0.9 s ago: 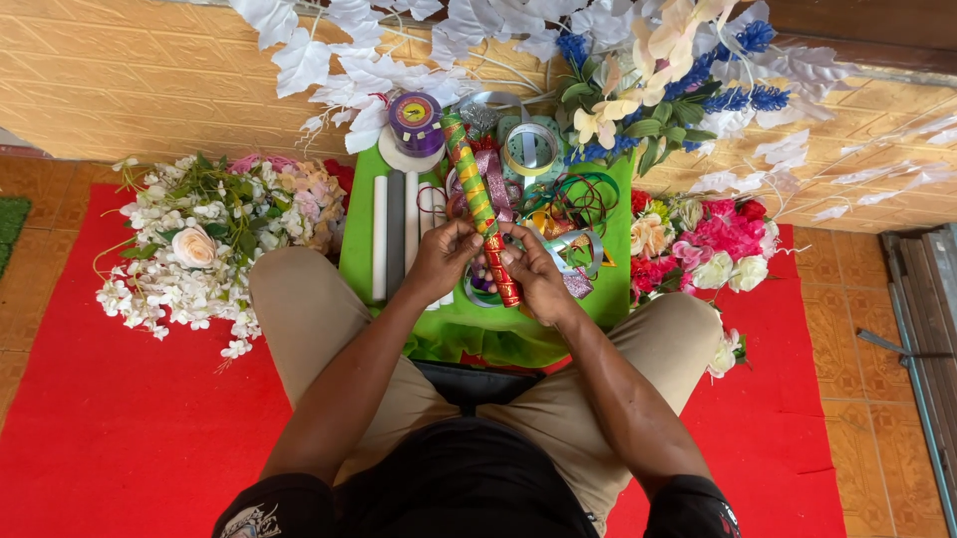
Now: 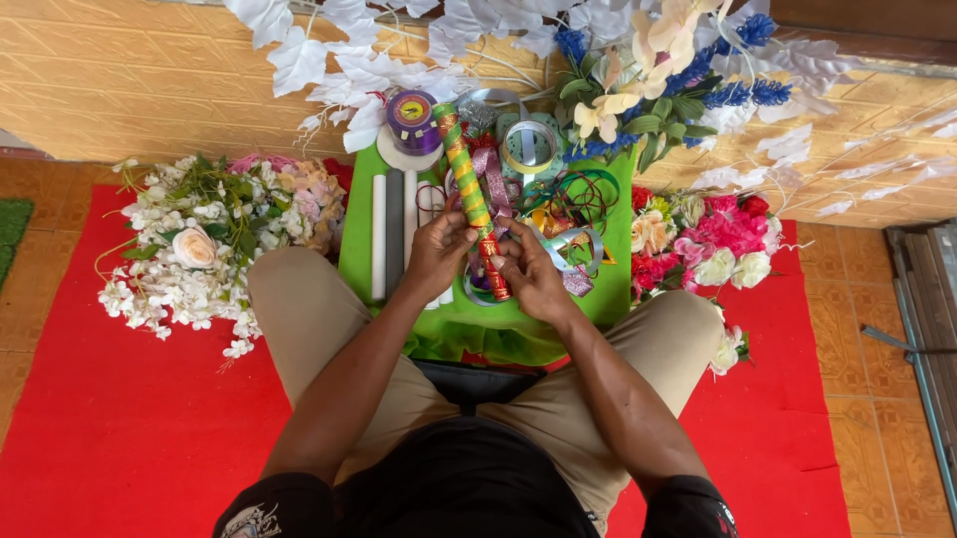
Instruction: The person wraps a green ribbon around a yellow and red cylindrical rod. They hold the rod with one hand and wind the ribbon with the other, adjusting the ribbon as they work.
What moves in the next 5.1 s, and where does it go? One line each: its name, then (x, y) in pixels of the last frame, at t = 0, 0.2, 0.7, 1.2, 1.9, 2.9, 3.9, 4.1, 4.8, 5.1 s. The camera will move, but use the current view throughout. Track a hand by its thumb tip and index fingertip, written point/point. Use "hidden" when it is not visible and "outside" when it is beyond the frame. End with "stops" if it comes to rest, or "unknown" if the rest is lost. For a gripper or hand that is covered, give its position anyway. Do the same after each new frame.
yellow and red cylindrical rod: (474, 202) (472, 204) (472, 205) (465, 201) (467, 200) (469, 206) (433, 193) (433, 194) (449, 210) (454, 211)
green ribbon: (474, 202) (472, 203) (472, 204) (466, 202) (470, 203) (468, 203) (486, 220) (491, 221) (503, 239) (505, 239)
left hand: (477, 231)/(474, 220) (477, 232)/(476, 213) (477, 232)/(477, 213) (476, 231)/(472, 213) (476, 241)/(477, 239) (481, 237)/(479, 207) (427, 207)/(432, 196) (434, 205)/(433, 199) (461, 223)/(450, 217) (471, 227)/(457, 219)
right hand: (497, 259)/(500, 219) (499, 260)/(499, 221) (504, 259)/(495, 225) (484, 269)/(491, 223) (501, 257)/(506, 217) (502, 259)/(497, 222) (512, 252)/(515, 201) (521, 247)/(529, 196) (538, 232)/(539, 207) (539, 231)/(537, 211)

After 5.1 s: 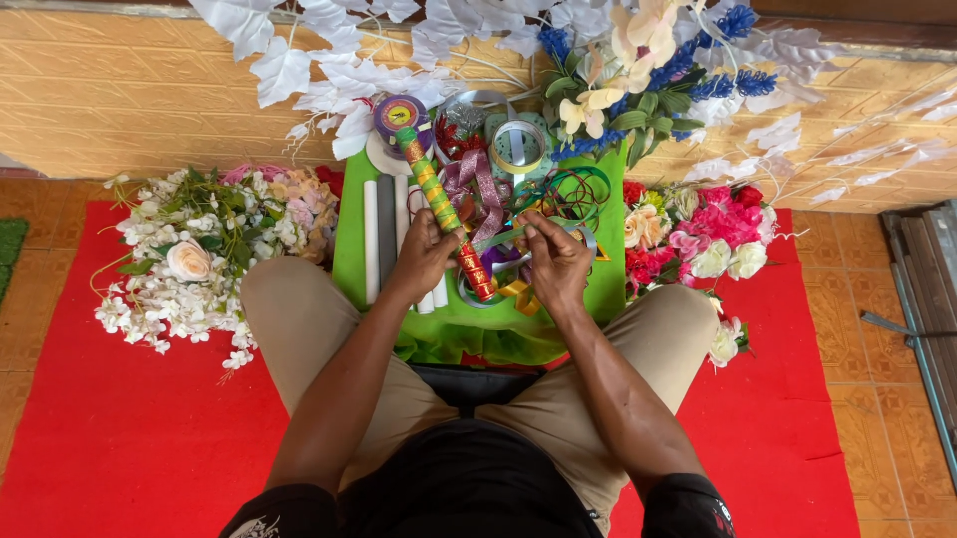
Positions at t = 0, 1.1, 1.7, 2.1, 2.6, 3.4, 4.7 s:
yellow and red cylindrical rod: (446, 214) (396, 203) (423, 206) (428, 211) (449, 197) (463, 190) (404, 192)
green ribbon: (496, 241) (448, 244) (467, 244) (442, 221) (460, 211) (470, 206) (452, 260)
left hand: (462, 229)/(449, 222) (424, 205)/(400, 187) (457, 227)/(440, 204) (460, 229)/(441, 203) (481, 245)/(452, 211) (491, 254)/(479, 230) (449, 221)/(431, 207)
right hand: (530, 231)/(527, 211) (467, 284)/(451, 292) (498, 248)/(497, 229) (474, 263)/(473, 232) (488, 256)/(487, 230) (493, 255)/(491, 224) (471, 276)/(453, 264)

